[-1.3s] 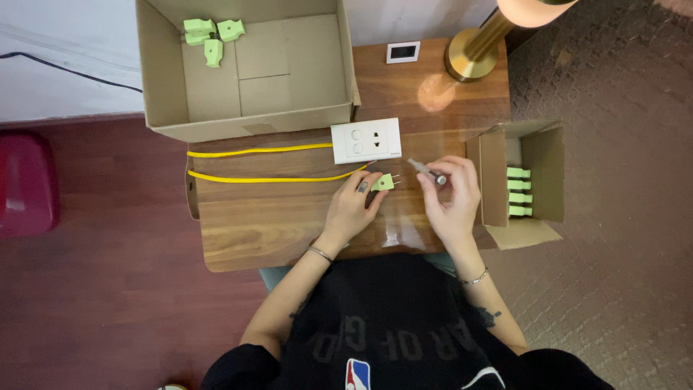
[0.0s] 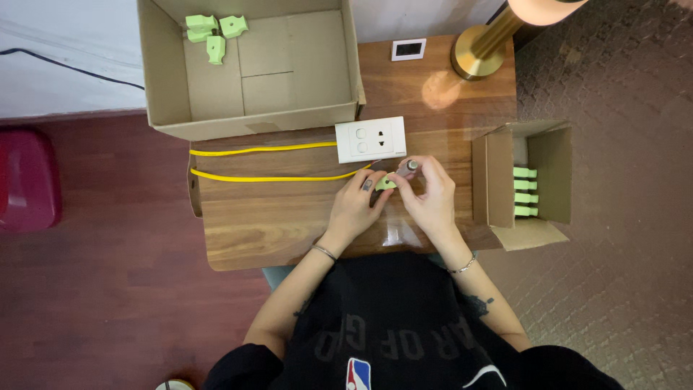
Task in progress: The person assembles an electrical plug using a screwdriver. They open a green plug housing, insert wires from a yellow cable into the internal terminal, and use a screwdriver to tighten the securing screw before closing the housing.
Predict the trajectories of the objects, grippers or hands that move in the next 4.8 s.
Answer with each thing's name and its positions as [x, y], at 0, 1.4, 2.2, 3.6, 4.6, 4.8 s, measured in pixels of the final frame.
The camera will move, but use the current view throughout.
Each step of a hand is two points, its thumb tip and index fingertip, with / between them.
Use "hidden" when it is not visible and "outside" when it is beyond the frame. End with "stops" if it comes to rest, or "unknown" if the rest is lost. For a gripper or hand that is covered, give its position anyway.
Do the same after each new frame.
clear-handled screwdriver: [406, 169] [401, 182] [400, 178] [394, 175] [392, 186] [394, 183]
right hand: [390, 173]/[403, 167] [407, 183]/[386, 174] [402, 180]/[387, 172] [397, 184]/[385, 167] [380, 193]/[390, 180] [390, 185]/[386, 176]

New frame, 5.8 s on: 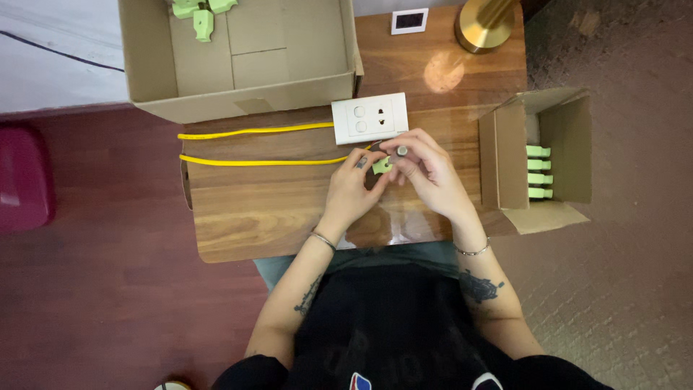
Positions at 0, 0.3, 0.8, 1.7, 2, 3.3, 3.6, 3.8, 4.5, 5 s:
clear-handled screwdriver: [400, 154] [401, 161] [392, 156] [423, 158] [443, 148] [434, 128] stops
metal plug prong with terminal: hidden hidden hidden [401, 157] [401, 157] [401, 161] [399, 164] [400, 172] stops
metal plug prong with terminal: hidden hidden hidden [401, 165] [402, 165] [401, 169] [401, 172] [400, 180] stops
left hand: [389, 178]/[386, 159] [387, 177]/[385, 159] [388, 178]/[385, 159] [389, 177]/[385, 159] [388, 176]/[385, 159] [384, 177]/[388, 155] [383, 185]/[385, 164] [383, 191]/[386, 171] [379, 193]/[379, 171] [380, 193]/[380, 172]
right hand: [396, 158]/[384, 146] [380, 171]/[390, 153] [392, 161]/[380, 151] [417, 160]/[420, 148] [435, 150]/[447, 147] [410, 162]/[407, 149] [411, 162]/[408, 151] [408, 165]/[403, 155] [389, 190]/[389, 166] [388, 191]/[388, 170]

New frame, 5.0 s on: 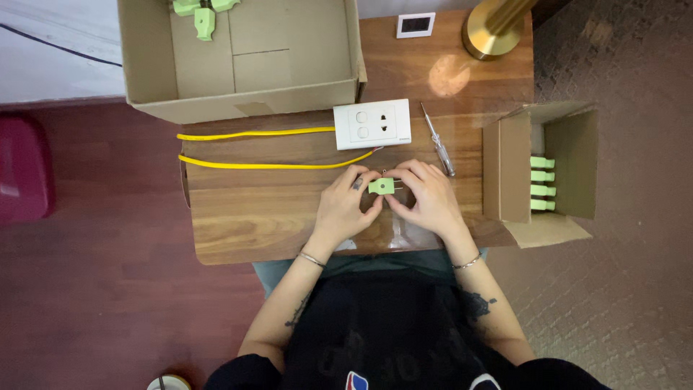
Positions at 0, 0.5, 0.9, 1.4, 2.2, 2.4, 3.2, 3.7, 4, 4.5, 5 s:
green plug housing cover: [381, 186] [381, 186] [391, 177] [397, 165] [391, 167] [391, 168] [405, 161] stops
right hand: [388, 199]/[387, 178] [387, 198]/[387, 178] [394, 190]/[395, 170] [408, 170]/[399, 158] [404, 173]/[394, 165] [401, 174]/[394, 165] [412, 171]/[409, 163] [399, 184]/[399, 182] [400, 184]/[400, 183] [401, 184]/[400, 184] [412, 182]/[413, 180]

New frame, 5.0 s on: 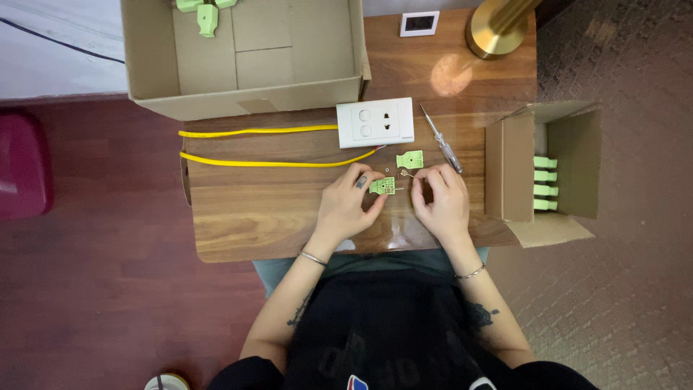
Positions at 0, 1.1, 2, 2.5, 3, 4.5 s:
metal plug prong with terminal: [398, 188] [396, 190] [406, 178] [405, 177] [404, 179] [390, 172]
left hand: [383, 199]/[382, 180] [383, 199]/[382, 180] [383, 198]/[382, 180] [383, 199]/[382, 180] [382, 200]/[382, 180] [360, 186]/[363, 182]
right hand: [415, 180]/[416, 179] [401, 193]/[400, 188] [411, 184]/[414, 184] [413, 183]/[414, 181] [402, 188]/[400, 178] [389, 196]/[392, 176]

